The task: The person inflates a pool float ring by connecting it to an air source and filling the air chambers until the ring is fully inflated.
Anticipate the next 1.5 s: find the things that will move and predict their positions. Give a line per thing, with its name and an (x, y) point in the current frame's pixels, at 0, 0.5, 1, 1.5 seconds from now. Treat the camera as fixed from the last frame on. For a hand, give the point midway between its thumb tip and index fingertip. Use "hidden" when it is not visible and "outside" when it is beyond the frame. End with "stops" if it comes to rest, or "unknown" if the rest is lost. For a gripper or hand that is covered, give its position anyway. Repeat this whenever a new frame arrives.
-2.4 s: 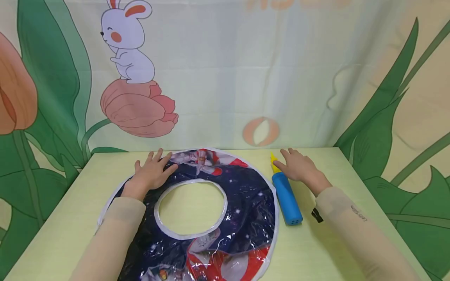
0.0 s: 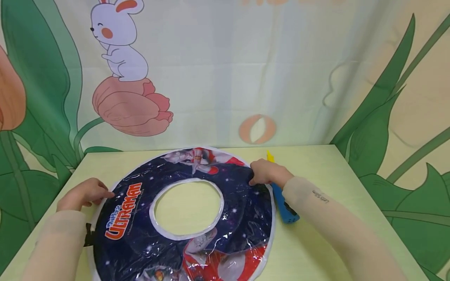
right hand: (244, 176) (244, 175) (245, 166) (245, 162)

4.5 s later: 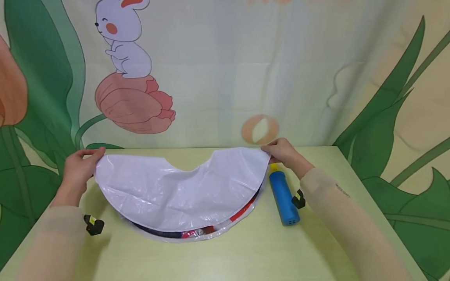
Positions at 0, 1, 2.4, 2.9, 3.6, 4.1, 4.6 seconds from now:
inflatable swim ring, navy print with white back: (183, 191) (183, 195) (185, 171) (185, 174) (186, 171) (186, 160) (185, 174)
left hand: (109, 149) (116, 165) unknown
right hand: (254, 148) (254, 157) (260, 133) (254, 143) (255, 144) (254, 137) (253, 138)

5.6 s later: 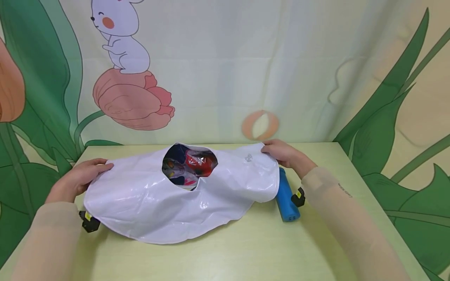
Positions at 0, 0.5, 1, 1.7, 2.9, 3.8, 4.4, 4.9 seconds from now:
inflatable swim ring, navy print with white back: (183, 190) (185, 183) (184, 187) (187, 196) (184, 194) (188, 194) (188, 196) (189, 199)
left hand: (119, 161) (118, 149) unknown
right hand: (250, 147) (253, 135) (252, 141) (253, 155) (246, 144) (237, 160) (219, 219) (220, 229)

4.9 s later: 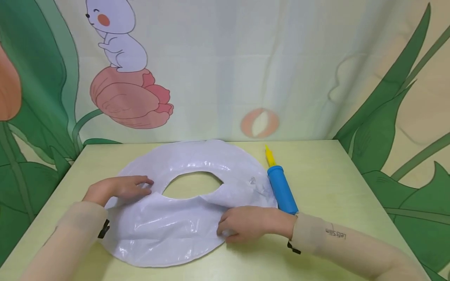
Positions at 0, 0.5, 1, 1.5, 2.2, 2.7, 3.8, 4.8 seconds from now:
inflatable swim ring, navy print with white back: (188, 198) (187, 201) (187, 202) (187, 205) (186, 203) (187, 206) (186, 205) (181, 210)
left hand: (156, 182) (157, 184) (150, 192) (149, 197) (146, 192) (148, 196) unknown
right hand: (219, 228) (221, 192) (229, 181) (229, 189) (227, 173) (228, 182) (226, 185) (227, 179)

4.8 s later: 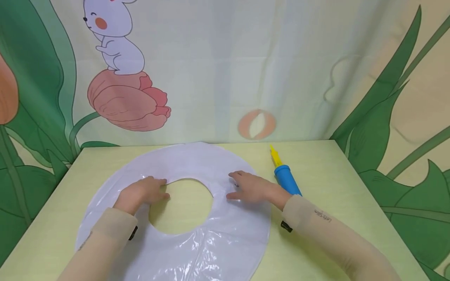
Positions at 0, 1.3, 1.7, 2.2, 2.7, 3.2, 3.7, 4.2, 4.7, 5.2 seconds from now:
inflatable swim ring, navy print with white back: (178, 212) (172, 210) (168, 210) (165, 210) (164, 210) (165, 209) (165, 208) (161, 208) stops
blue hand pump with yellow nozzle: (288, 181) (288, 181) (288, 181) (288, 181) (288, 181) (288, 181) (288, 181) (288, 181) (282, 193) (283, 190)
left hand: (169, 184) (209, 190) (208, 192) (204, 196) (216, 197) (218, 200) (217, 200) (214, 198) (214, 197) (219, 194)
right hand: (224, 181) (230, 184) (230, 191) (226, 201) (227, 203) (228, 198) (234, 187) (262, 166) (270, 178) (273, 182)

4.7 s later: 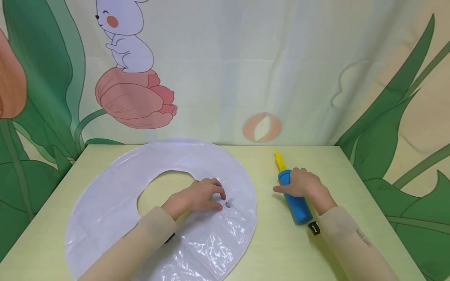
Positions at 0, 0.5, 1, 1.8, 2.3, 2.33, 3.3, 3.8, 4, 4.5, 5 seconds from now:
inflatable swim ring, navy print with white back: (164, 207) (164, 207) (164, 207) (164, 207) (164, 206) (163, 206) (163, 207) (163, 207) (163, 207) (155, 206) (151, 205)
blue hand pump with yellow nozzle: (294, 193) (294, 190) (292, 184) (291, 194) (288, 196) (287, 196) (285, 185) (284, 182) (284, 182) (281, 186) (278, 191)
left hand: (218, 197) (223, 194) (227, 197) (219, 196) (218, 196) (218, 196) (218, 197) (219, 198) (220, 197) (216, 188) (214, 184)
right hand: (273, 179) (277, 183) (274, 179) (274, 191) (270, 192) (270, 192) (270, 183) (267, 180) (266, 180) (264, 185) (260, 188)

